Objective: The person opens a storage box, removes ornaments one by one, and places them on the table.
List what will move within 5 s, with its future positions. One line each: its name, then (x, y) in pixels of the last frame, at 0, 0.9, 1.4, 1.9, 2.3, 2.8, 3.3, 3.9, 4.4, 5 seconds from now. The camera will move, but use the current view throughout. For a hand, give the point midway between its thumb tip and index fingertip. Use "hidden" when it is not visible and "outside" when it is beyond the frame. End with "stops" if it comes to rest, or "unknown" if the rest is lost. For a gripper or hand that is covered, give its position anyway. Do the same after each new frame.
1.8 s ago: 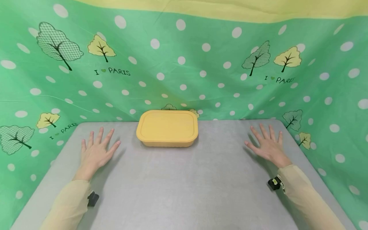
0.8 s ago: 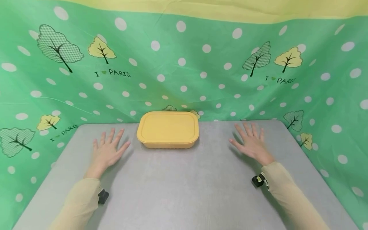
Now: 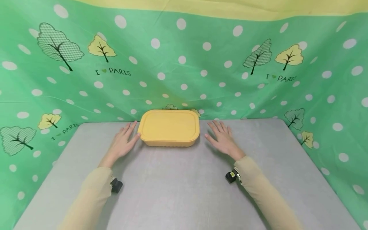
yellow box lid: (169, 125) (169, 125) (169, 125) (169, 125) (170, 123) (170, 121) (174, 118) (187, 116) (196, 118) (210, 120)
left hand: (134, 128) (139, 125) (139, 125) (138, 125) (136, 122) (136, 123) (139, 120) (153, 117) (164, 119) (179, 120)
right hand: (206, 128) (196, 125) (195, 124) (195, 123) (196, 122) (197, 121) (202, 118) (216, 118) (225, 120) (238, 123)

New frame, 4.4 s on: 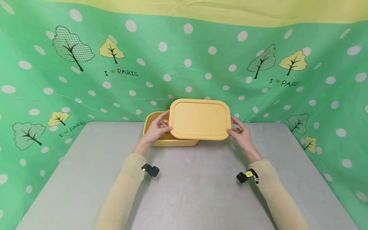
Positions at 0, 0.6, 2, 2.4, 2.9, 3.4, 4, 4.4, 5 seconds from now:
yellow box lid: (200, 119) (214, 122) (244, 131) (244, 133) (240, 135) stops
left hand: (168, 120) (183, 121) (217, 129) (216, 133) (213, 134) (214, 134) (219, 134) (219, 130) (202, 125)
right hand: (228, 123) (241, 126) (269, 133) (269, 133) (265, 136) (265, 137) (266, 139) (266, 137) (248, 136)

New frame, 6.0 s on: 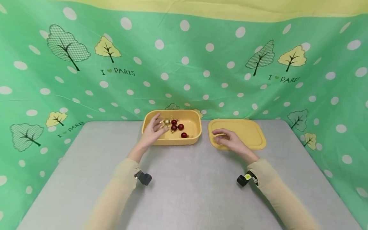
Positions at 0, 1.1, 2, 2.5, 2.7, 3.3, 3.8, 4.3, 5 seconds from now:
large gold ball ornament: (152, 134) (152, 134) (152, 134) (152, 134) (152, 134) (152, 134) (153, 134) (153, 133) (160, 130)
left hand: (161, 121) (146, 128) stops
right hand: (213, 137) (201, 131) (175, 128) (157, 129) (151, 131) (150, 133) (149, 134) (149, 131) (157, 127)

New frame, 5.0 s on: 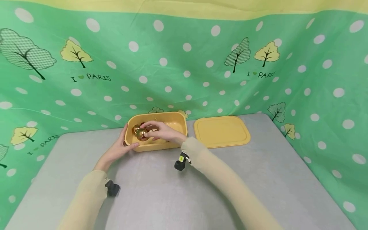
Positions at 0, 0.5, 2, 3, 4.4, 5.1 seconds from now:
large gold ball ornament: (143, 135) (157, 135) (197, 158) (188, 153) stops
right hand: (139, 132) (155, 132) (193, 153) (189, 151) (192, 148) (182, 131)

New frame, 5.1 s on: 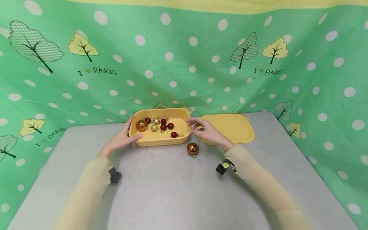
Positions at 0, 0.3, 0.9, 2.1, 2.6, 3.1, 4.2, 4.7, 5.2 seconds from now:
small red ball ornament: (174, 135) (174, 135) (174, 135) (166, 134) (169, 129) (176, 128) (198, 140) (202, 144) (203, 148)
right hand: (187, 127) (176, 126) (168, 130) (163, 135) (165, 130) (174, 129) (196, 141) (200, 146) (201, 149)

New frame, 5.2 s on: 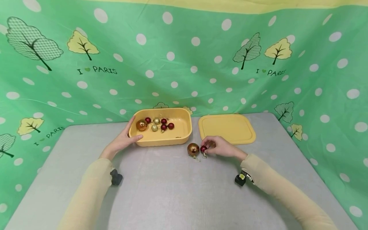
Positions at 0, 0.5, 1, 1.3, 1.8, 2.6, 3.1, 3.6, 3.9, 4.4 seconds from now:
right hand: (202, 150) (201, 150) (201, 149) (202, 146) (200, 140) (185, 132) (179, 127) (174, 123) (170, 122) (166, 122)

